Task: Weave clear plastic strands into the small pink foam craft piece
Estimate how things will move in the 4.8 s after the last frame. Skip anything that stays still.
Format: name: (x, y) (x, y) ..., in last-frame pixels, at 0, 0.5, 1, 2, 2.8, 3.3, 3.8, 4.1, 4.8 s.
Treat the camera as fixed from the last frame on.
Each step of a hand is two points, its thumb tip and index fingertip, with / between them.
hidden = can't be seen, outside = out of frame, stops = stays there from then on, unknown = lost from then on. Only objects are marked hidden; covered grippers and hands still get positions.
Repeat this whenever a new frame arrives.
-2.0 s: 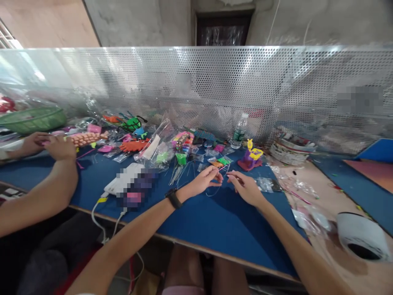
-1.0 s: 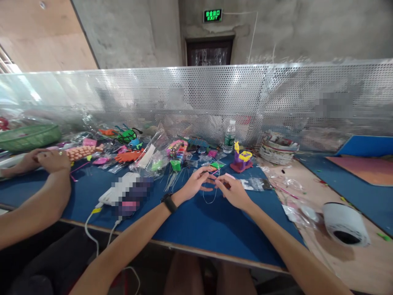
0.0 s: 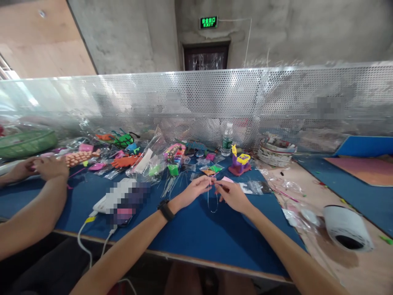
looped clear plastic strand piece: (212, 197) (215, 200) (212, 205) (210, 207) (210, 208) (211, 208) (212, 202) (215, 188) (219, 191)
straight clear plastic strand: hidden hidden hidden hidden (185, 188) (213, 189) (246, 151) (221, 162) (230, 159)
left hand: (210, 181)/(213, 184) (215, 194)/(212, 197) (183, 178)/(180, 178) unknown
right hand: (216, 185)/(211, 184) (233, 180)/(230, 180) (220, 187)/(217, 188) (219, 187)/(216, 189) (214, 188)/(211, 176) (222, 180)/(217, 182) (242, 171)/(236, 171) (220, 180)/(219, 184) (224, 177)/(222, 178)

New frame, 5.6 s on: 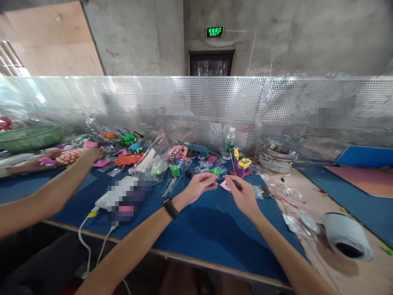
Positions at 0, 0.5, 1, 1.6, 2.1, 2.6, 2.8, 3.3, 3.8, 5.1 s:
looped clear plastic strand piece: (220, 193) (217, 198) (212, 189) (219, 192) (221, 191) (223, 199) (223, 194) (222, 193) (217, 190) (215, 191)
straight clear plastic strand: (233, 164) (229, 166) (223, 169) (229, 167) (228, 167) (232, 167) (234, 167) (232, 167) (228, 166) (226, 168)
left hand: (217, 178)/(218, 179) (217, 178)/(216, 181) (213, 175)/(214, 179) (220, 185)/(220, 184) (222, 187)/(222, 189) (219, 185)/(221, 189) (223, 192)/(223, 191) (219, 182)/(221, 186) (210, 171)/(211, 177) (212, 174)/(215, 175)
right hand: (226, 179)/(223, 179) (224, 182)/(222, 184) (220, 184)/(218, 187) (225, 180)/(221, 180) (224, 181)/(219, 181) (226, 180)/(223, 182) (227, 180)/(224, 182) (226, 180)/(222, 180) (225, 180)/(222, 176) (222, 181)/(219, 181)

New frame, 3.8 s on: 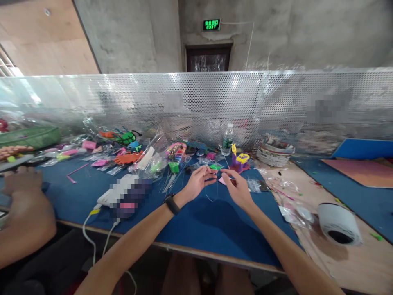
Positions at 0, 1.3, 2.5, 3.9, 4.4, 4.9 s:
looped clear plastic strand piece: (215, 185) (213, 186) (218, 188) (213, 190) (213, 193) (214, 196)
straight clear plastic strand: (225, 161) (223, 163) (225, 164) (224, 180) (223, 178) (227, 187)
left hand: (208, 167)/(209, 172) (210, 169)/(214, 170) (213, 170)/(216, 170) (214, 171)/(215, 176) (214, 175)/(215, 180) (215, 177)/(215, 184)
right hand: (223, 175)/(220, 172) (220, 176)/(217, 176) (222, 174)/(218, 175) (218, 179)/(218, 184) (218, 180)/(216, 181) (219, 182)/(217, 183)

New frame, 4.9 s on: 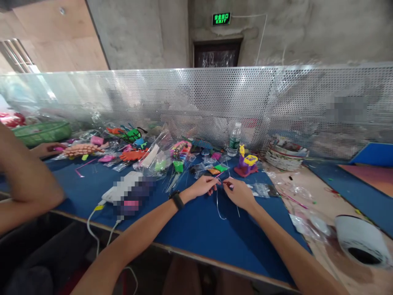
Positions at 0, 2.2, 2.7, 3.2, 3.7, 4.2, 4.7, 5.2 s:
looped clear plastic strand piece: (219, 199) (215, 197) (215, 196) (216, 197) (214, 199) (213, 184) (219, 185) (219, 186)
blue-green toy dinosaur: (202, 145) (162, 116) (148, 133) (129, 156) stops
left hand: (220, 180)/(220, 186) (163, 110)/(167, 112) unknown
right hand: (225, 185)/(222, 185) (223, 187)/(222, 187) (223, 187)/(221, 187) (223, 188)/(221, 187) (224, 188)/(220, 186) (225, 177)/(223, 178) stops

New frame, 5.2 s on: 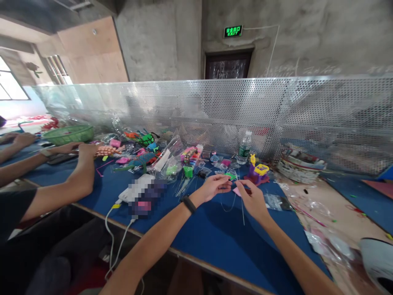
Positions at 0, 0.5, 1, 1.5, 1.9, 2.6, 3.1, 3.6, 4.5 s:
looped clear plastic strand piece: (229, 193) (232, 197) (232, 186) (230, 194) (233, 193) (231, 194) (230, 194) (232, 190) (231, 191)
straight clear plastic strand: (242, 202) (242, 198) (230, 204) hidden hidden hidden hidden hidden (240, 187)
right hand: (237, 183)/(235, 184) (237, 182)/(235, 182) (236, 187)/(237, 176) (237, 189)/(230, 185) (237, 185)/(233, 191) (236, 185)/(234, 190) (237, 185)/(234, 189) (246, 180)/(246, 178) (242, 183)/(237, 183)

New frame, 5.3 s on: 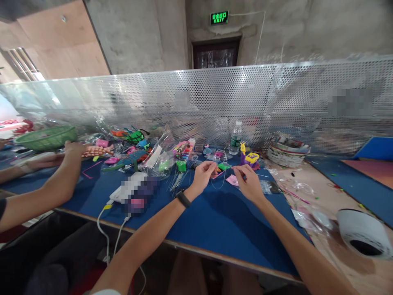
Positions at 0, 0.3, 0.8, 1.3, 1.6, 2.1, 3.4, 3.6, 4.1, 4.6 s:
straight clear plastic strand: (241, 170) (241, 171) (238, 170) (232, 174) (228, 172) (224, 176) stops
right hand: (235, 169)/(231, 170) (232, 173)/(227, 170) (235, 172)/(232, 171) (231, 174)/(227, 173) (230, 173)/(228, 170) (230, 174)/(228, 171) (230, 173)/(227, 174) (229, 172)/(226, 174) stops

